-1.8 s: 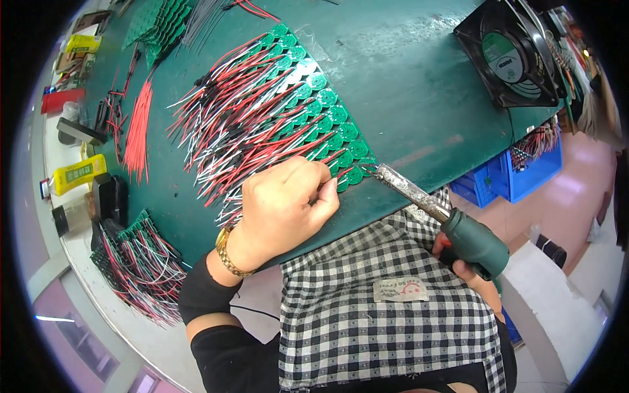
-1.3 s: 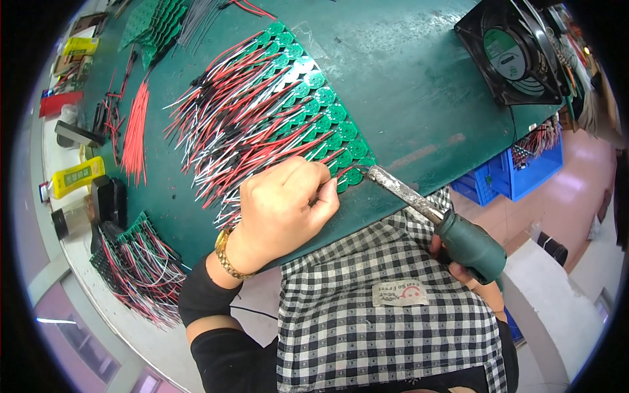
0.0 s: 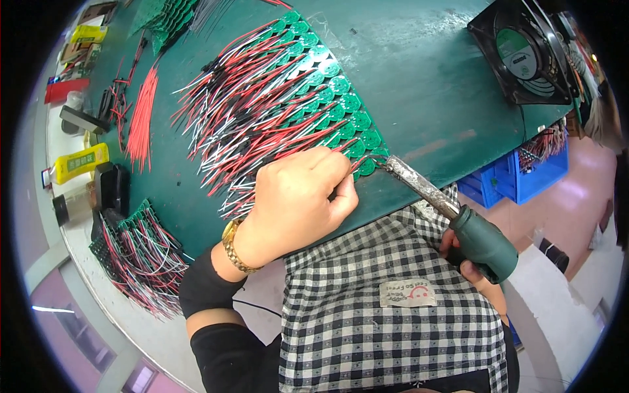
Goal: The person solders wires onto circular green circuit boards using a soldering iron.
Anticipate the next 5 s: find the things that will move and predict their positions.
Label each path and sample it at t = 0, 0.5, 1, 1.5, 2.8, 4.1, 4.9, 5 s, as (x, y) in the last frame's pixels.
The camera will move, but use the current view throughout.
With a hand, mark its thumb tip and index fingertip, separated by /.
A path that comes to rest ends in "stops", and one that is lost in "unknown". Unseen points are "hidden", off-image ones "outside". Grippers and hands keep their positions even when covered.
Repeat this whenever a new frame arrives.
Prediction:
green soldering gun: (474, 231) (487, 235) (492, 207) (484, 178) (498, 137) (470, 94) (450, 8) (433, 32)
green circuit board panel with wires: (285, 63) (285, 63) (285, 63) (285, 63) (266, 47) (262, 60) stops
small bunch of red wires: hidden hidden hidden hidden hidden (151, 88) (254, 45) (255, 44)
left hand: (339, 177)/(338, 178) (339, 177)/(335, 178) (342, 176)/(340, 179) (229, 176)/(255, 122) (311, 134)/(308, 85) (167, 106)/(169, 106) (267, 38)/(262, 38) (267, 43)/(263, 44)
right hand: (458, 261)/(445, 245) (445, 254)/(449, 234) (466, 242)/(460, 193) (463, 205)/(455, 174) (495, 190)/(471, 151) (485, 162)/(446, 124) (449, 64)/(419, 42) (430, 94)/(406, 65)

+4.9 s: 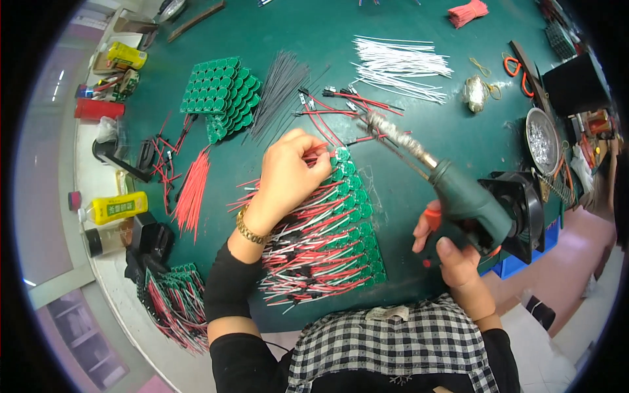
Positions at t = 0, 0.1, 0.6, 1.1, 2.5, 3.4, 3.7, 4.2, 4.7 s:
green soldering gun: (455, 189) (440, 195) (427, 208) (432, 208) (438, 227) (448, 223) (451, 224) (446, 223) (446, 222)
small bunch of red wires: (313, 157) (313, 156) (314, 156) (313, 157) (322, 169) (323, 168) (324, 169) (302, 169) hidden
left hand: (323, 154)/(319, 152) (323, 159)/(319, 157) (324, 161)/(319, 159) (323, 161)/(318, 159) (333, 176)/(327, 174) (333, 178)/(328, 174) (334, 179)/(327, 177) (310, 159)/(300, 156) (327, 187)/(326, 184)
right hand: (439, 243)/(430, 200) (427, 247)/(418, 209) (414, 248)/(407, 239) (414, 249)/(407, 233) (420, 266)/(415, 247) (429, 264)/(422, 233) (429, 269)/(421, 234) (431, 273)/(416, 234) (428, 269)/(417, 244)

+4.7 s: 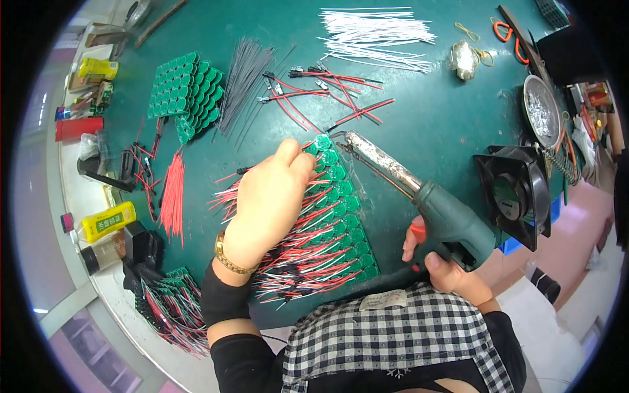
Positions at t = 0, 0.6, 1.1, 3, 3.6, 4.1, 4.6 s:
green soldering gun: (441, 205) (433, 201) (432, 203) (442, 215) (443, 242) (429, 241) (446, 239)
small bunch of red wires: hidden hidden hidden (308, 173) (316, 195) stops
left hand: (307, 174)/(306, 171) (308, 176)/(306, 167) (303, 171)/(301, 169) (315, 172)/(310, 149) (320, 195)/(316, 194) stops
right hand: (423, 259)/(410, 231) (420, 253)/(407, 212) (416, 253)/(407, 226) (422, 262)/(414, 237) (422, 275)/(418, 268) (418, 277)/(411, 269) (424, 275)/(418, 268)

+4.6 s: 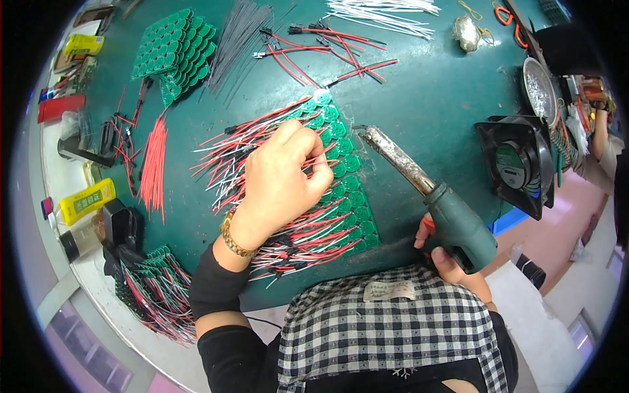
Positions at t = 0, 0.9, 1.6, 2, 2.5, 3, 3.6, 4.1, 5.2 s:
green soldering gun: (450, 209) (439, 219) (437, 219) (453, 227) (439, 234) (437, 235) (422, 234) (444, 240) (428, 244)
small bunch of red wires: (314, 159) (324, 165) (322, 166) (323, 164) (317, 167) (313, 182) (316, 183) (315, 179) (325, 192)
left hand: (317, 159)/(312, 156) (328, 169)/(323, 165) (324, 166)/(320, 163) (327, 165)/(322, 163) (327, 169)/(322, 166) (324, 179)/(321, 176) (322, 182)/(320, 181) (321, 180)/(319, 179) (331, 190)/(329, 189)
right hand: (427, 248)/(421, 240) (420, 262)/(416, 228) (417, 254)/(414, 247) (429, 268)/(426, 225) (418, 273)/(416, 232) (418, 272)/(414, 238) (407, 271)/(406, 242) (420, 275)/(417, 250) (407, 270)/(404, 260)

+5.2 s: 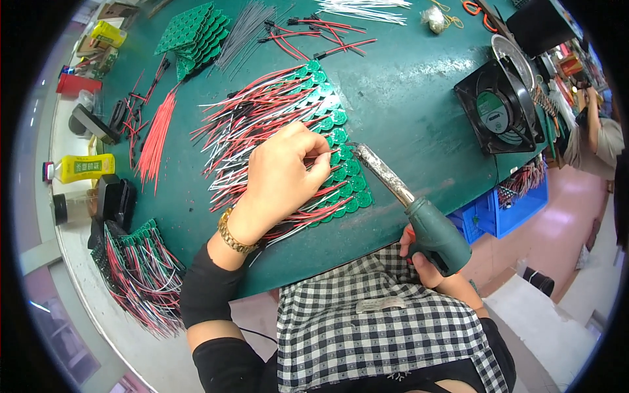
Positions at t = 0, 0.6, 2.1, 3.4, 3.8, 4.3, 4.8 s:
green soldering gun: (429, 222) (431, 217) (439, 201) (420, 228) (420, 227) (422, 224) (442, 226)
small bunch of red wires: hidden hidden (161, 107) (325, 165) stops
left hand: (322, 157)/(320, 154) (320, 157)/(318, 155) (154, 114)/(155, 110) (324, 170)/(320, 168) stops
right hand: (408, 254)/(404, 241) (410, 254)/(405, 236) (422, 241)/(415, 205) (406, 257)/(402, 237) (402, 258)/(399, 240) (408, 261)/(399, 239) (425, 262)/(412, 230)

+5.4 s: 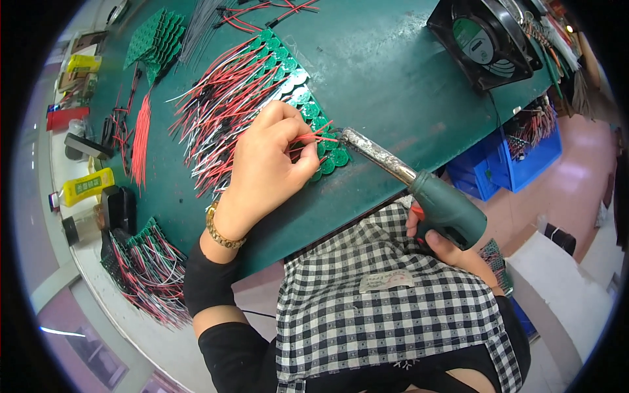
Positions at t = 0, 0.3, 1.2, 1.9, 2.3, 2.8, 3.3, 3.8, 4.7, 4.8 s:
green soldering gun: (436, 196) (429, 198) (447, 198) (445, 213) (444, 213) (433, 213) (442, 213) (448, 214) (454, 192) (455, 190)
small bunch of red wires: (308, 140) (306, 139) (309, 141) (311, 152) (307, 155) (307, 153) (307, 140) (309, 143) (137, 141) (138, 142)
left hand: (309, 146)/(306, 139) (308, 147)/(303, 141) (305, 146)/(301, 140) (304, 162)/(304, 158) (302, 165)/(300, 163) (301, 171)/(296, 167) (303, 165)/(297, 164) (306, 167)/(299, 165) (138, 142)/(135, 154) (143, 142)/(134, 146)
right hand: (422, 234)/(411, 210) (418, 239)/(407, 211) (428, 237)/(417, 201) (430, 248)/(420, 216) (427, 250)/(417, 217) (420, 247)/(412, 222) (422, 251)/(414, 229) (429, 254)/(420, 216) (441, 226)/(424, 199) (444, 225)/(425, 200)

